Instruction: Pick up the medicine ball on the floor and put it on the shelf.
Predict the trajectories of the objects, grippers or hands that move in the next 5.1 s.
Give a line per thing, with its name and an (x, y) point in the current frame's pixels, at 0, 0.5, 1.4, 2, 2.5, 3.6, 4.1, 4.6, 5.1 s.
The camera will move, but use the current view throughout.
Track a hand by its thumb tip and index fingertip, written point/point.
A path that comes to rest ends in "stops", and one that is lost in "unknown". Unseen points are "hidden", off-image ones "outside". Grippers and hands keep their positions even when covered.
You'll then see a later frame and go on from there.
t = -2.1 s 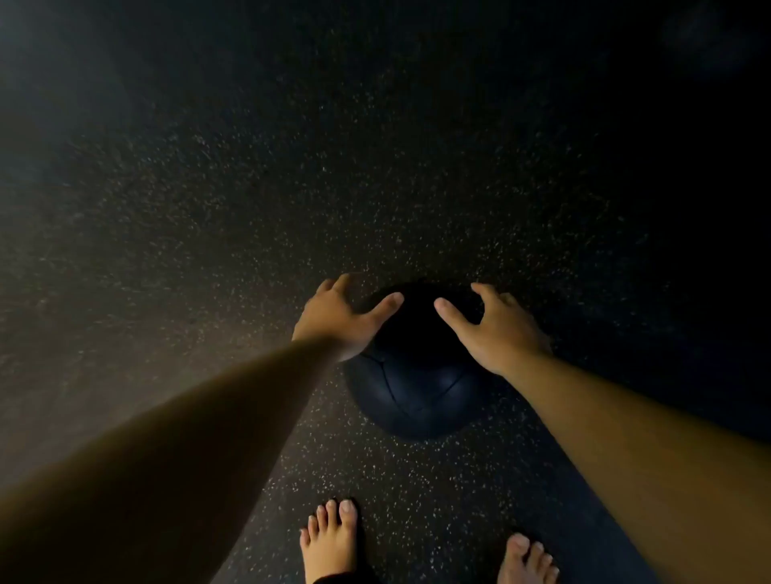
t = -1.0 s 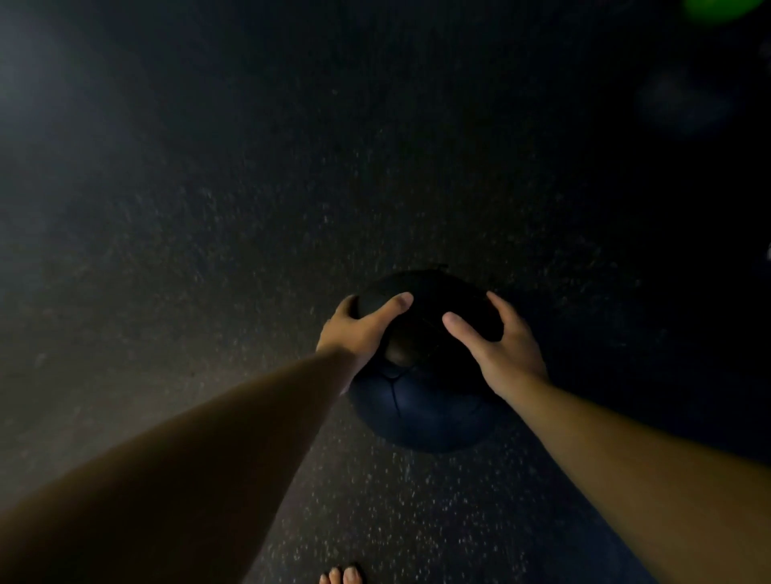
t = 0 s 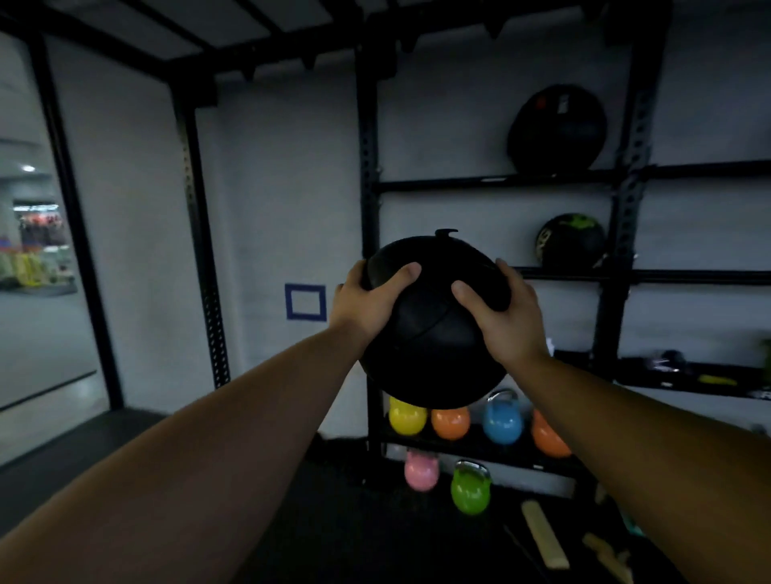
black stitched medicine ball: (434, 321) (427, 267) (406, 235) (400, 245) (405, 248) stops
left hand: (422, 261)/(389, 260) (415, 220)/(389, 224) (399, 210)/(385, 208) (401, 233)/(391, 220) (404, 237)/(402, 224) (427, 268)/(426, 265) (419, 311)/(421, 307) (458, 367)/(457, 359) (462, 419)/(458, 415)
right hand: (464, 283)/(496, 255) (442, 237)/(468, 220) (412, 218)/(433, 212) (402, 228)/(416, 224) (416, 227)/(419, 231) (466, 265)/(482, 266) (448, 328)/(467, 331) (490, 383)/(510, 391) (498, 442)/(516, 450)

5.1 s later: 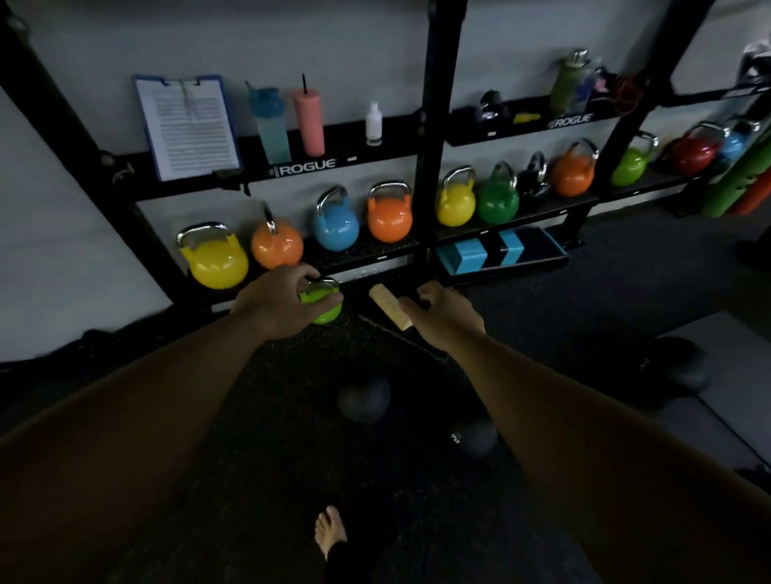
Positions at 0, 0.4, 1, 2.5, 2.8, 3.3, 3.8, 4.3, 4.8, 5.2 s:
small matte black medicine ball: (364, 395) (364, 395) (364, 395) (316, 176) (272, 32) outside outside outside outside outside
left hand: (344, 294)/(323, 277) (348, 289)/(336, 286) (354, 348)/(340, 350) (294, 134)/(287, 152) outside outside outside outside outside outside
right hand: (400, 297)/(417, 290) (376, 295)/(394, 293) (364, 352)/(377, 346) (307, 132)/(331, 133) outside outside outside outside outside outside

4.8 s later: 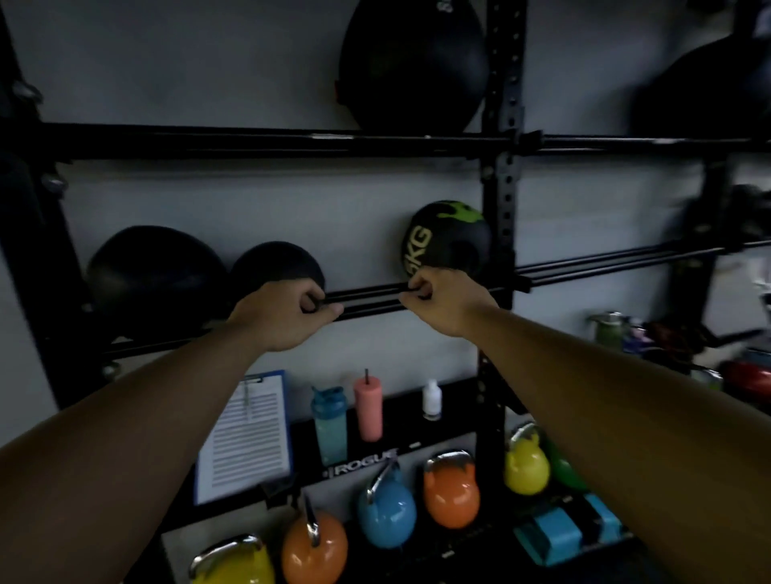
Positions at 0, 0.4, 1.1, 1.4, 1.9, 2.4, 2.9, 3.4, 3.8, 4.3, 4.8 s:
small black medicine ball with white logo: hidden hidden outside outside outside outside outside outside outside outside (532, 329)
left hand: (345, 306)/(324, 302) (492, 353)/(451, 336) unknown
right hand: (398, 295)/(409, 287) (597, 365)/(599, 347) unknown

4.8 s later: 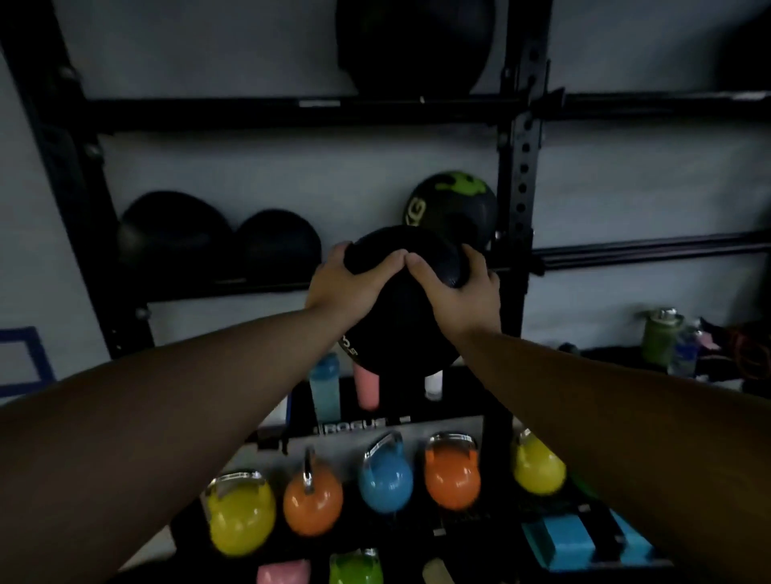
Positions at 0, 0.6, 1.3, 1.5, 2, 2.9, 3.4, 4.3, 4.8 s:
small black medicine ball with white logo: (404, 301) (258, 59) (128, 75) (132, 84) (110, 77) (39, 29) hidden hidden hidden
left hand: (402, 250)/(368, 246) outside (122, 30)/(103, 13) (122, 43)/(103, 22) (109, 44)/(85, 25) (311, 142)/(299, 140) (457, 191)/(430, 188) unknown
right hand: (418, 254)/(462, 240) outside/(308, 1) (125, 18)/(148, 16) (121, 29)/(137, 21) (128, 63)/(141, 29) (395, 121)/(420, 130) outside unknown

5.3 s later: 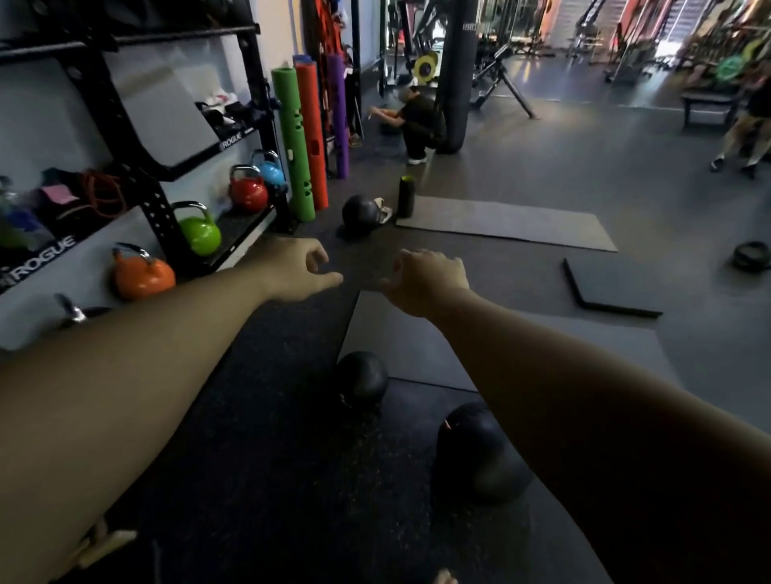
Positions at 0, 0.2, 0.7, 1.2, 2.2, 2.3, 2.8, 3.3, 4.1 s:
small black 2 kg medicine ball: (360, 379) (360, 379) (360, 379) (360, 379) (336, 351) (319, 329) (218, 188) outside outside
left hand: (347, 274)/(328, 262) (349, 239)/(331, 231) (337, 265)/(325, 264) (349, 331)/(340, 333) (318, 332)/(314, 345) (302, 312)/(296, 325) (189, 164)/(178, 180) outside outside
right hand: (380, 275)/(399, 266) (384, 239)/(398, 235) (358, 272)/(368, 264) (360, 330)/(369, 327) (329, 328)/(339, 322) (315, 309)/(324, 301) (214, 162)/(221, 151) outside outside

